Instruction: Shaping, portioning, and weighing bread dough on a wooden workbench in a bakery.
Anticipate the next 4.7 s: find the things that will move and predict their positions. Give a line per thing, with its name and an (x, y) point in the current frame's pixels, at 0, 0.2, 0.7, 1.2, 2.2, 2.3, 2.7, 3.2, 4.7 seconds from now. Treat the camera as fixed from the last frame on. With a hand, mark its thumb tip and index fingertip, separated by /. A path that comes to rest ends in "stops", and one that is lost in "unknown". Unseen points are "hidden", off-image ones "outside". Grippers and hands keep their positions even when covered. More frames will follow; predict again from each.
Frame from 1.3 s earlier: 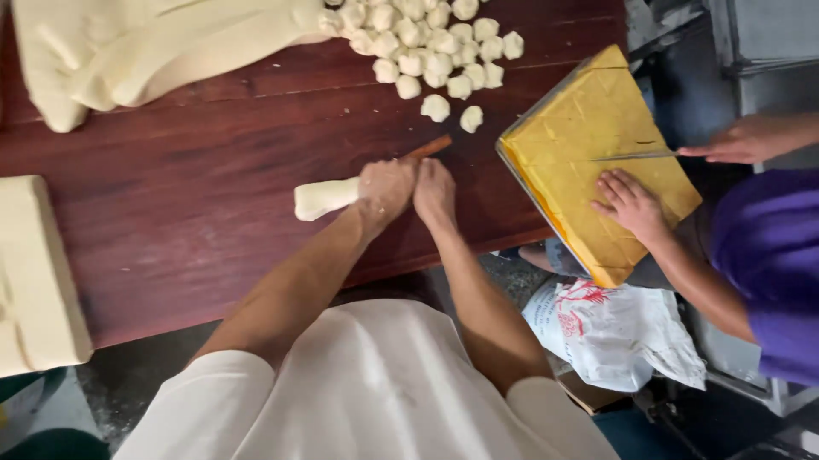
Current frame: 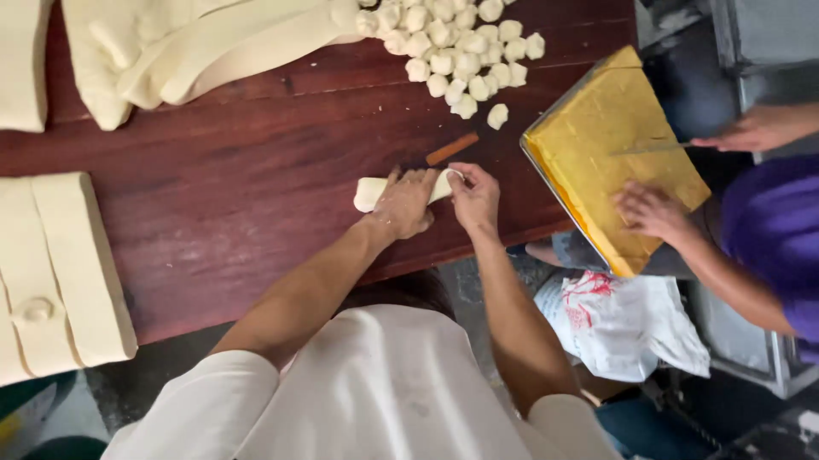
short dough log: (404, 189) (400, 195) (405, 193) (379, 199) (382, 145) (380, 152) (372, 176) (410, 170) hidden
left hand: (425, 214)/(431, 178) (431, 187)/(433, 183) (427, 199)/(438, 139) (402, 198)/(401, 199) (381, 146)/(367, 106) (375, 108)/(347, 63) (393, 194)/(395, 162) (430, 157)/(427, 159) (434, 131)/(429, 115)
right hand: (452, 177)/(451, 167) (456, 167)/(447, 177) (438, 176)/(437, 173) (417, 198)/(415, 212) (374, 153)/(391, 98) (372, 122)/(394, 77) (404, 181)/(410, 162) (446, 149)/(444, 166) (441, 78)/(432, 84)

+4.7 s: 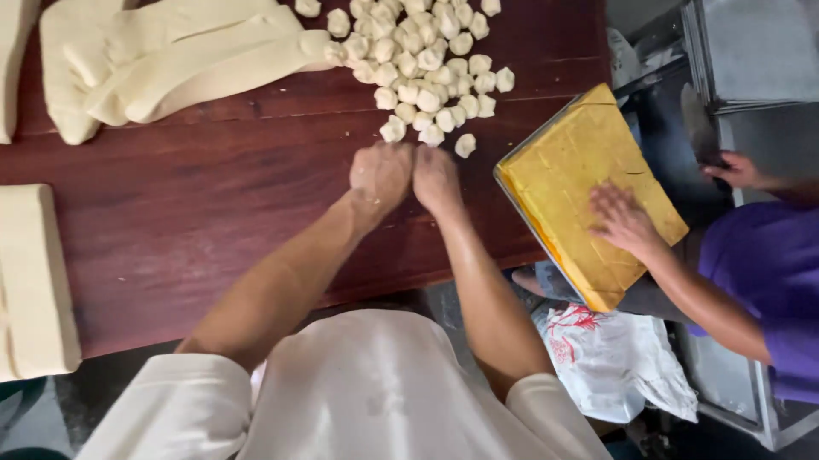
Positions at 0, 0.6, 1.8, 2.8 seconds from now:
long flat dough strip: (227, 73) (227, 73) (227, 73) (227, 178)
left hand: (399, 167)/(394, 152) (386, 195)/(387, 160) (259, 162)/(242, 164) (166, 228)/(108, 198)
right hand: (396, 119)/(391, 124) (400, 167)/(398, 157) (469, 107)/(458, 95) (260, 168)/(253, 105)

